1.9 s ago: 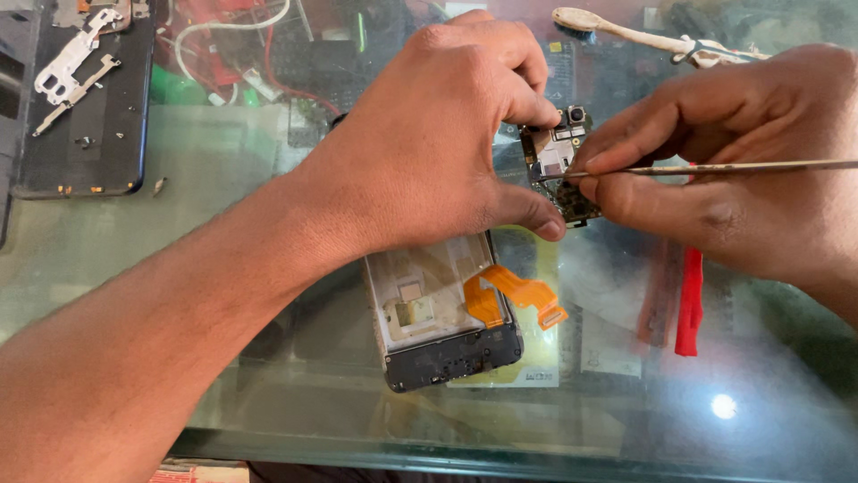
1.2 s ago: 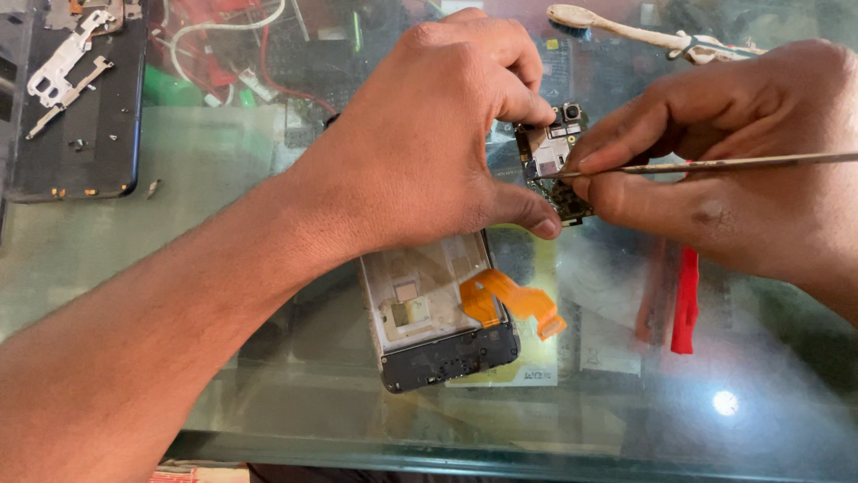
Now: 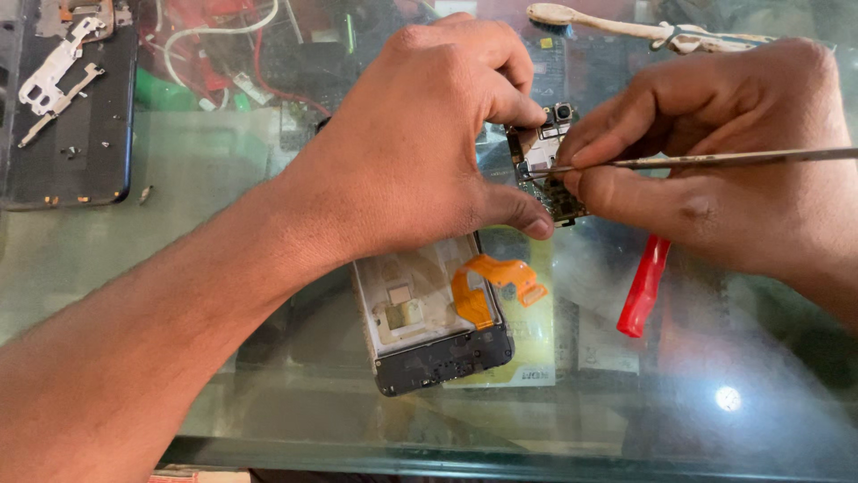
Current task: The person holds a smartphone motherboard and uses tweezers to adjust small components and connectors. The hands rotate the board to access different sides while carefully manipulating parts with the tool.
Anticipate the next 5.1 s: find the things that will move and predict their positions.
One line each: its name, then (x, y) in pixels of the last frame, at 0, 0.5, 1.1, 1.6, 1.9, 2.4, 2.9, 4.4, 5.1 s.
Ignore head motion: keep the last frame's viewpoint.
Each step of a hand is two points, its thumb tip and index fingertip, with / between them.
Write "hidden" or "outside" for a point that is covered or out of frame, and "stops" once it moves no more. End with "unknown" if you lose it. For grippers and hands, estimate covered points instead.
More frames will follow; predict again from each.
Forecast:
white and blue toothbrush: (646, 32) (646, 32) (646, 32) (646, 32) (646, 32) (655, 17) outside stops

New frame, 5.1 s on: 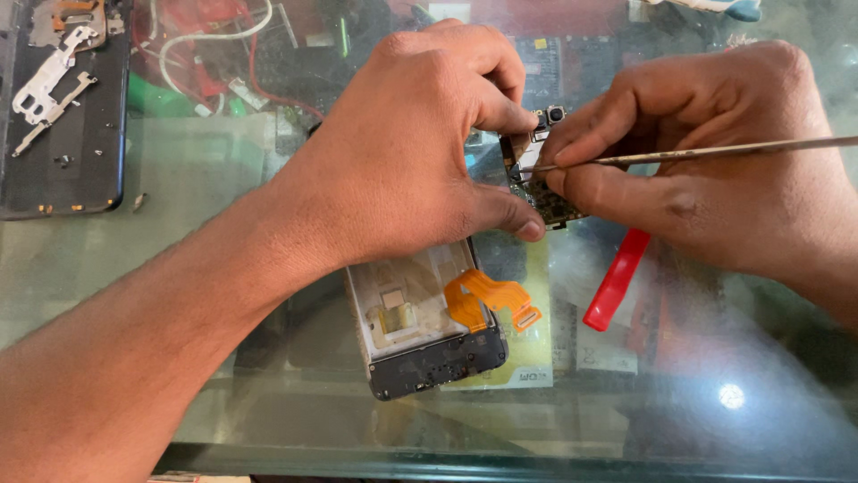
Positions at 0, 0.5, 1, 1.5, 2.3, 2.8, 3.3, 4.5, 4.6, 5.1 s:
metal tweezers: (694, 153) (697, 159) (699, 160) (712, 157) (719, 159) (728, 157) (734, 158) (713, 158) stops
left hand: (531, 239)/(525, 133) (530, 237)/(524, 129) (534, 237)/(526, 135) (499, 191)/(511, 169) (506, 182)/(513, 167) (522, 173)/(521, 156) (517, 176)/(517, 162) (507, 173)/(513, 160) (507, 169)/(509, 166) (489, 160)/(494, 153)
right hand: (569, 175)/(570, 161) (572, 179)/(576, 168) (573, 180)/(574, 169) (574, 181)/(574, 170) (586, 185)/(581, 173) (587, 183)/(582, 172) (591, 183)/(585, 176) (580, 179)/(576, 166) stops

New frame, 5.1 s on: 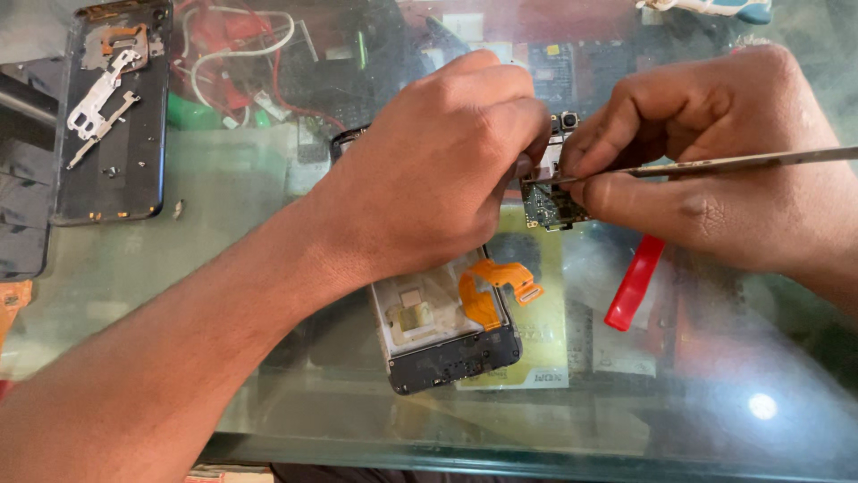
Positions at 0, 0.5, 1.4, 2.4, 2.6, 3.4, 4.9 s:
metal tweezers: (711, 165) (709, 166) (760, 103) (747, 139) (745, 139) hidden (701, 155)
left hand: (500, 170)/(505, 163) (501, 164)/(511, 148) (566, 112)/(538, 41) (550, 107)/(534, 35) (549, 115)/(527, 42) (419, 7)/outside (507, 178)/(520, 137)
right hand: (587, 188)/(583, 176) (586, 190)/(581, 175) (636, 99)/(645, 67) (588, 116)/(628, 84) (586, 116)/(619, 89) (694, 47)/(618, 42) (593, 170)/(589, 167)

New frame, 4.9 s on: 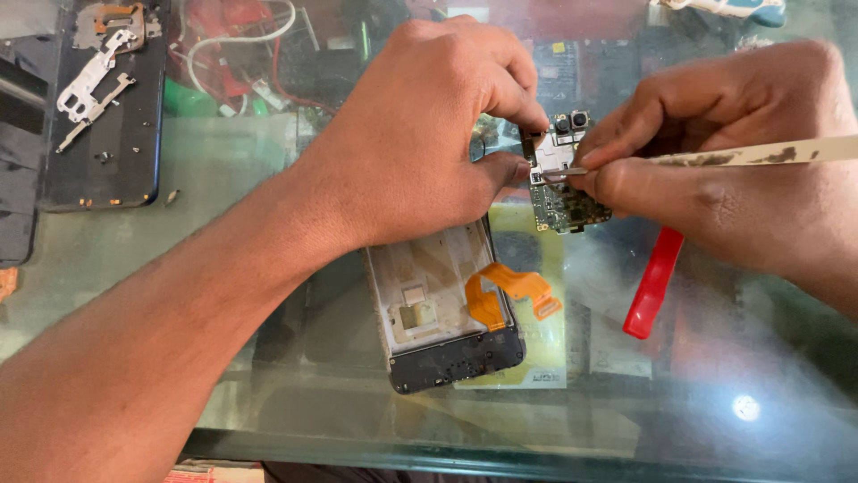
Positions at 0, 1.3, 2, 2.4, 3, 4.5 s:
metal tweezers: (717, 157) (714, 155) (736, 153) (740, 154) (754, 163) (776, 130)
left hand: (517, 176)/(533, 133) (509, 169)/(528, 136) (525, 187)/(533, 139) (532, 152)/(539, 131) (539, 171)/(539, 136) (540, 231)/(571, 109)
right hand: (604, 170)/(601, 167) (607, 175)/(601, 167) (629, 173)/(609, 163) (627, 175)/(604, 165) (623, 180)/(605, 170) (672, 110)/(663, 93)

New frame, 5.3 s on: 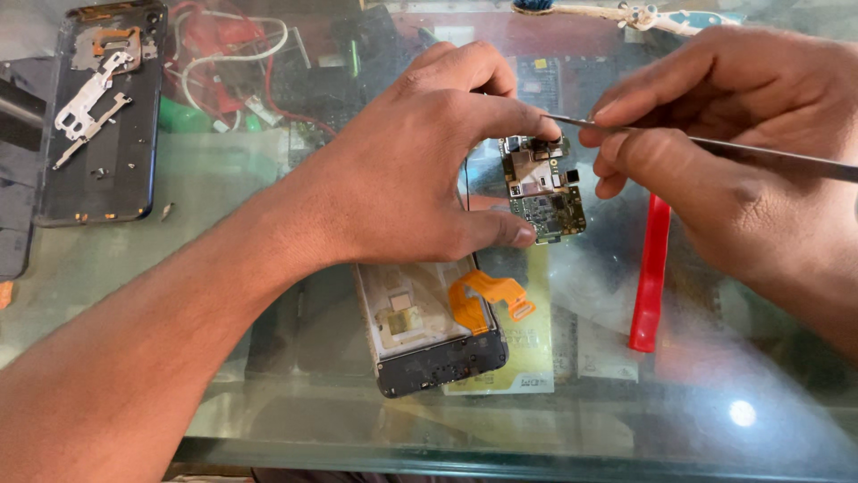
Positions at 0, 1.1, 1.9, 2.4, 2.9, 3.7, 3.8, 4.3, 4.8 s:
metal tweezers: (711, 145) (729, 140) (730, 137) (724, 143) (729, 143) (736, 145) (737, 146) (736, 155) (739, 159)
left hand: (515, 244)/(544, 142) (523, 245)/(538, 138) (522, 246)/(533, 134) (524, 251)/(528, 140) (523, 257)/(534, 133) (521, 251)/(534, 142) (526, 249)/(536, 140) (497, 151)/(518, 129) (508, 198)/(525, 143)
right hand: (627, 135)/(618, 125) (628, 116)/(611, 131) (630, 117)/(610, 129) (621, 120)/(605, 131) (619, 119)/(605, 130) (659, 133)/(641, 127) (661, 133)/(637, 129) (651, 139)/(630, 149) (638, 160)/(624, 166)

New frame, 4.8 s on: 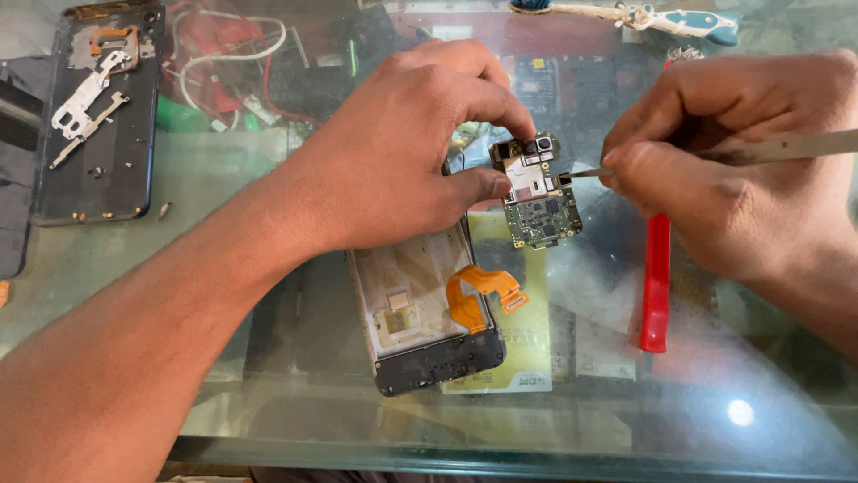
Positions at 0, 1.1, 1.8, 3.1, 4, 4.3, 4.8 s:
metal tweezers: (735, 154) (710, 143) (709, 149) (718, 145) (762, 162) (736, 169) (750, 152)
left hand: (505, 195)/(521, 139) (504, 195)/(516, 145) (506, 195)/(518, 144) (506, 191)/(521, 143) (511, 106)/(512, 96) (520, 142)/(527, 123) (516, 221)/(540, 213)
right hand: (634, 156)/(620, 162) (617, 149)/(621, 181) (626, 145)/(622, 171) (627, 149)/(636, 180) (674, 128)/(623, 125) (648, 151)/(625, 137) (661, 126)/(640, 138)

